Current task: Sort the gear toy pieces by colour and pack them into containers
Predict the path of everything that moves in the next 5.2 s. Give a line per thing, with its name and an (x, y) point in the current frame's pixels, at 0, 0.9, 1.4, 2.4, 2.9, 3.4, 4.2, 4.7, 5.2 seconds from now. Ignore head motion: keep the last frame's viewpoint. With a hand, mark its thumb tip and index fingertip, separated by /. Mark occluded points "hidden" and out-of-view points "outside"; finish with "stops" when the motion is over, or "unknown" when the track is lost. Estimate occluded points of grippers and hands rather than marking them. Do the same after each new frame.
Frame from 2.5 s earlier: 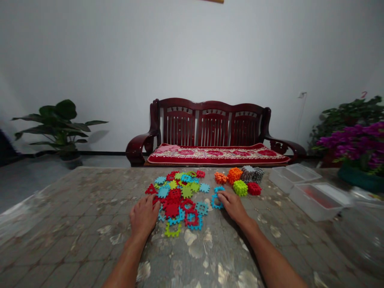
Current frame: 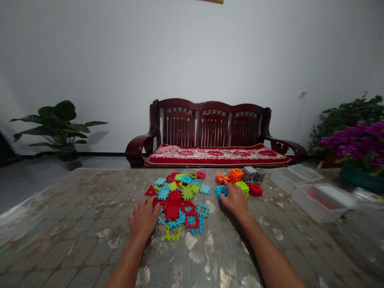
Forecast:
blue square gear frame: (196, 226) (194, 224) (200, 225) (206, 221) (207, 203) (209, 199) (221, 191) stops
red square gear frame: (192, 220) (191, 220) (196, 211) (200, 194) stops
right hand: (223, 192)/(225, 188) (194, 232)/(190, 215) (200, 207)/(197, 204) (203, 218)/(204, 216) (212, 208)/(210, 202) (212, 204)/(211, 192) (224, 194)/(226, 189) (193, 219)/(191, 216) (188, 223)/(186, 221)

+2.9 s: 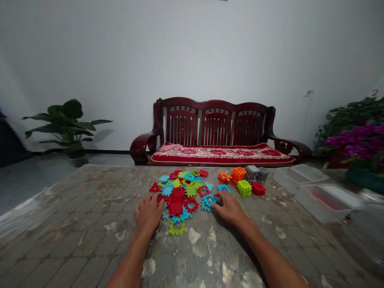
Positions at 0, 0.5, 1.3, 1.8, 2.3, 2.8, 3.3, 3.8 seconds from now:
blue square gear frame: (209, 201) (212, 197) (224, 189) stops
blue square gear frame: (180, 216) (180, 216) (180, 216) (180, 216) (185, 216) (193, 204) (202, 202) (202, 200)
right hand: (214, 206)/(213, 199) (214, 201)/(214, 190) (226, 192)/(228, 187) (196, 216)/(194, 213) (192, 219)/(189, 217) (198, 212)/(194, 210) (203, 208)/(204, 199) (205, 204)/(205, 193)

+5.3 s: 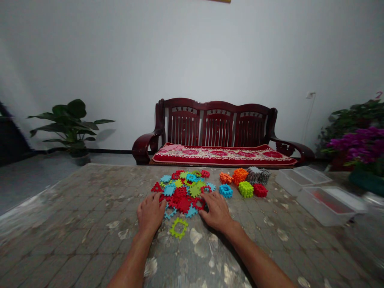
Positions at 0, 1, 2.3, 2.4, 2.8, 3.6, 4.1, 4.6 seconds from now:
red square gear frame: (206, 190) (206, 190) (206, 190) (206, 190) (206, 191) (219, 181) (262, 184) (260, 185)
red gear tile with round hole: (199, 203) (259, 179) (260, 188) (260, 187) (260, 187) (260, 187) hidden hidden
right hand: (201, 211)/(199, 198) (256, 181)/(265, 175) (261, 188)/(269, 182) (260, 185)/(263, 180) (209, 196)/(209, 190) (220, 187)/(220, 175) (262, 187)/(265, 182) (262, 188)/(263, 186)

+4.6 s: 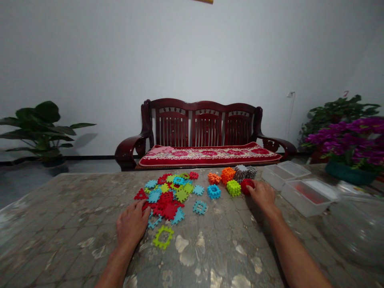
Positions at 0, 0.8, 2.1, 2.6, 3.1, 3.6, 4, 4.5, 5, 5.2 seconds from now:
solid red gear tile: (170, 212) (170, 212) (249, 181) (248, 183) stops
solid red gear tile: hidden hidden hidden (168, 198) (168, 198) (169, 200) (181, 197) (217, 238) (217, 213) (218, 213)
red perforated gear tile: hidden hidden hidden hidden hidden hidden (182, 202) (209, 223) (211, 209) (212, 207)
right hand: (249, 185)/(250, 184) (186, 214)/(182, 202) (250, 182)/(252, 180) (249, 184)/(252, 183) (220, 189)/(217, 186) (176, 206)/(170, 200) (184, 203)/(180, 195) (212, 219)/(210, 208) (216, 219)/(210, 210) (219, 221)/(220, 205)

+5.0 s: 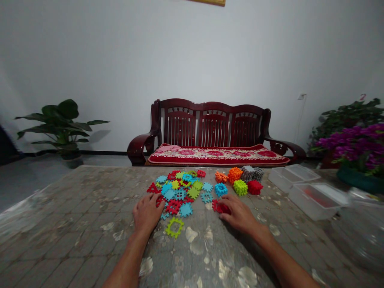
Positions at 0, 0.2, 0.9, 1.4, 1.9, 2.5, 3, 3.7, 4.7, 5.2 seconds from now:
solid red gear tile: (224, 210) (225, 210) (227, 206) (256, 181) (255, 183) (255, 183) (254, 182) (254, 182) hidden hidden
red perforated gear tile: (218, 206) (218, 204) (218, 204) (218, 204) (218, 204) (218, 204) (218, 204) (220, 204) (254, 181) (255, 182)
right hand: (223, 216)/(218, 207) (226, 218)/(227, 203) (228, 212)/(224, 201) (257, 183)/(260, 180) (254, 187)/(262, 180) (256, 187)/(264, 182) (236, 190)/(234, 189) (224, 209)/(223, 204) (258, 183)/(260, 178) (227, 194)/(221, 191)

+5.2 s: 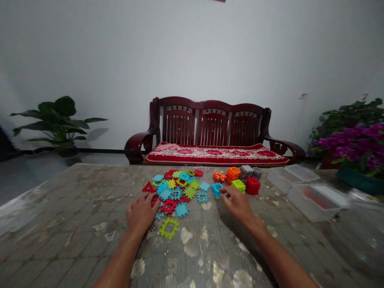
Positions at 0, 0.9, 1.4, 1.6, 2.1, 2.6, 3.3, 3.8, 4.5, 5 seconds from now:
right hand: (224, 194)/(218, 191) (207, 210)/(202, 203) (206, 210)/(201, 205) (210, 208)/(204, 200) (216, 195)/(225, 181) (222, 193)/(230, 182) (225, 189)/(226, 184) (219, 191)/(213, 189) (192, 196)/(191, 186) (190, 197)/(191, 185)

